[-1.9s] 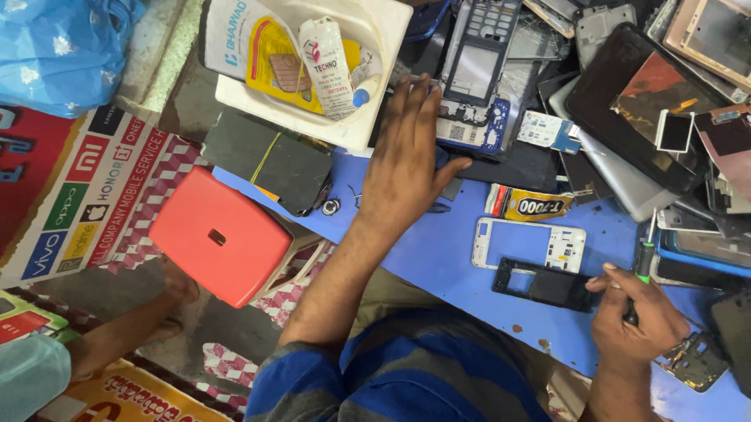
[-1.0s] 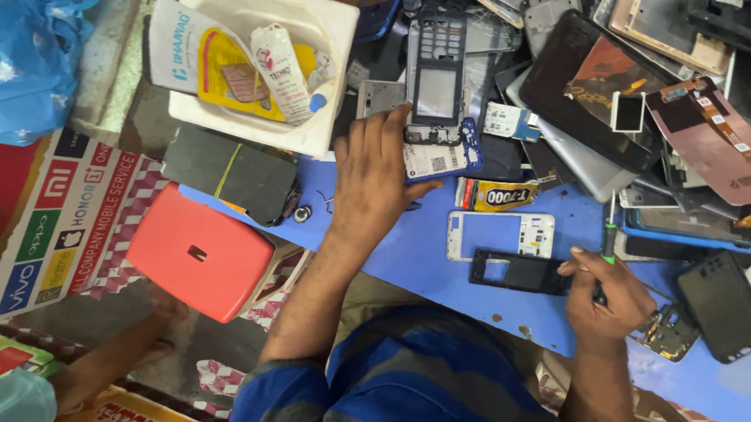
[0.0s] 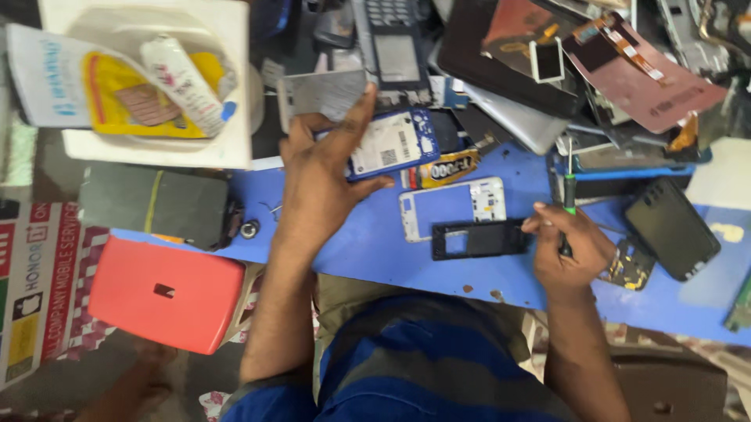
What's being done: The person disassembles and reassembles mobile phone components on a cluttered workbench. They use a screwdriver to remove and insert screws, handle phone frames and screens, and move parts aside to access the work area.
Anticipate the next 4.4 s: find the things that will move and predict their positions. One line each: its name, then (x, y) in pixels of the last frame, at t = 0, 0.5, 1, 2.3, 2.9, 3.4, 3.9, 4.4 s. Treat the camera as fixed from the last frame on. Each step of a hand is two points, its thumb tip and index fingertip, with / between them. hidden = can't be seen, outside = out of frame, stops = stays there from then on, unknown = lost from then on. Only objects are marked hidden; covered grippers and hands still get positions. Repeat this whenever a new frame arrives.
blue phone with white battery label: (381, 145) (393, 164) (433, 232) (451, 217) (520, 263) (510, 249) (508, 250) (518, 256)
green and black screwdriver: (569, 199) (715, 229) (538, 229) (669, 263) (673, 282) (608, 298) (584, 296) (608, 262)
black plastic phone frame: (480, 239) (480, 239) (491, 234) (618, 250) stops
white phone mid-frame: (453, 209) (453, 209) (453, 209) (453, 209) (435, 203) (413, 183) stops
left hand: (392, 193)/(374, 88) (389, 202)/(387, 90) (413, 267)/(426, 193) (457, 243)/(439, 187) (508, 294)/(526, 238) (482, 283)/(493, 216) (463, 279)/(487, 214) (468, 270)/(498, 238)
right hand: (548, 211)/(541, 203) (644, 250)/(646, 233) (497, 262)/(508, 229) (590, 271)/(628, 252) (651, 312)/(669, 279) (612, 304)/(592, 280) (581, 292)/(568, 277) (585, 271)/(587, 263)

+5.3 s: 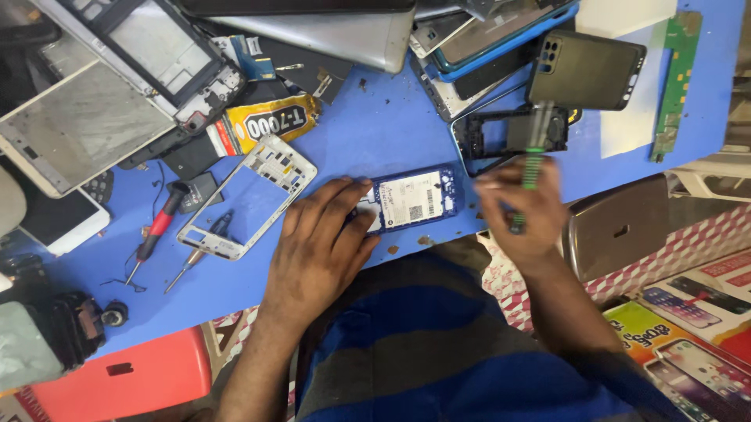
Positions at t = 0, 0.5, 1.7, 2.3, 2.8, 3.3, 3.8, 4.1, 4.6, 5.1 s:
blue phone with white battery label: (401, 200) (404, 200) outside outside (739, 213) (453, 205) (417, 205) (409, 201) stops
green and black screwdriver: (532, 168) (703, 214) outside outside outside (542, 142) (563, 141) (569, 168) (465, 201) (436, 201)
left hand: (373, 240)/(365, 217) (376, 245)/(369, 212) (380, 223)/(357, 175) unknown
right hand: (477, 188)/(489, 190) (638, 205)/(651, 210) outside outside outside (496, 181)/(520, 173) (513, 175)/(518, 160) (609, 230)/(560, 171) (441, 229)/(442, 213) (429, 216)/(416, 211)

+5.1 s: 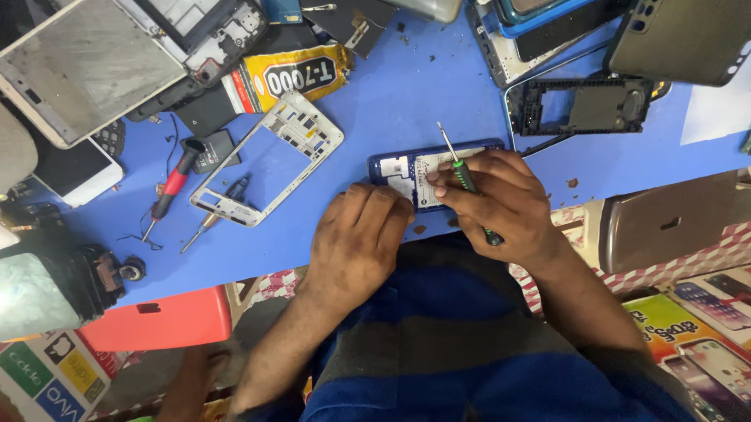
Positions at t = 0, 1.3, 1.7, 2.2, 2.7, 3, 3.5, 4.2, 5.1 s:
green and black screwdriver: (466, 182) (454, 182) (454, 181) (454, 176) (453, 181) (457, 181) (465, 185) (579, 237) (585, 227)
left hand: (406, 219)/(406, 210) (406, 225)/(404, 212) (407, 222)/(401, 210) (409, 218)/(402, 206) (411, 221)/(401, 211) (378, 221)/(369, 218) (402, 233)/(404, 215) (463, 244)/(457, 209) (424, 225)/(421, 225)
right hand: (455, 197)/(441, 191) (442, 204)/(432, 194) (440, 204)/(431, 193) (448, 194)/(431, 187) (442, 196)/(429, 189) (445, 202)/(433, 189) (457, 228)/(446, 184) (605, 240)/(551, 240) (612, 227)/(561, 220)

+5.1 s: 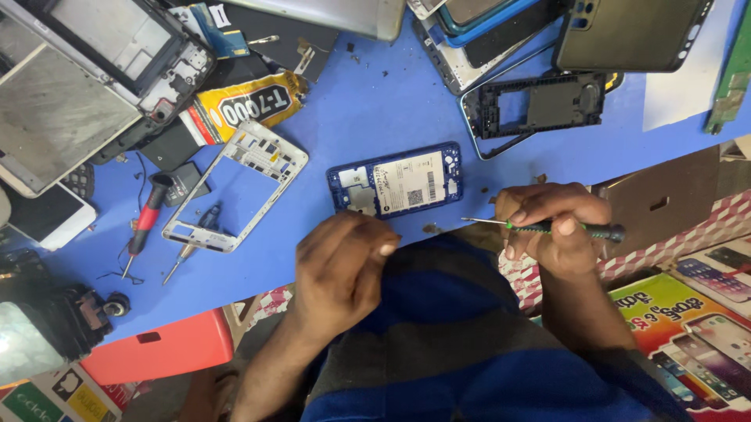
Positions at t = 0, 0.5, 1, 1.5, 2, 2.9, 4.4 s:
blue phone with white battery label: (395, 183) (395, 183) (399, 184) (398, 182) (399, 181) (426, 217) (427, 215)
green and black screwdriver: (544, 227) (544, 206) (527, 214) (516, 222) (495, 238) (476, 229) (481, 228)
left hand: (385, 239)/(381, 240) (393, 222)/(379, 203) (408, 219)/(395, 183) (408, 219)/(393, 185) (408, 220)/(393, 190) (434, 240)/(408, 195) (426, 208)/(406, 163)
right hand: (568, 226)/(522, 222) (541, 206)/(526, 185) (498, 202)/(503, 192) (487, 205)/(492, 197) (476, 213)/(476, 200) (458, 215)/(450, 198) (455, 205)/(449, 191)

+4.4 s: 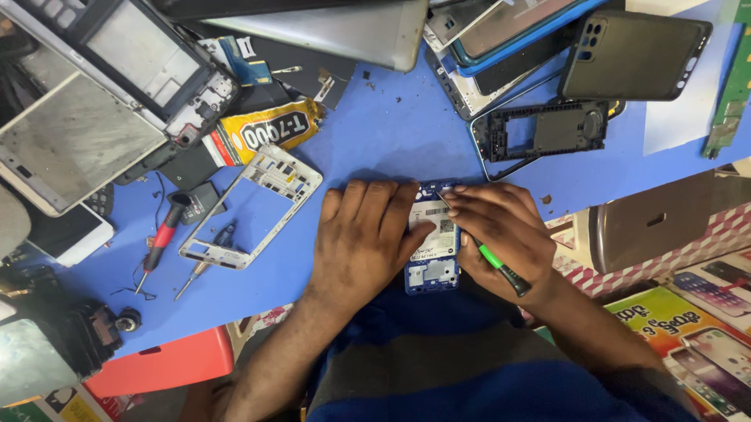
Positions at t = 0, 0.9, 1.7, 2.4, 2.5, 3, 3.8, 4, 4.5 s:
green and black screwdriver: (483, 249) (489, 246) (468, 245) (488, 240) (488, 241) (501, 230) (487, 241) stops

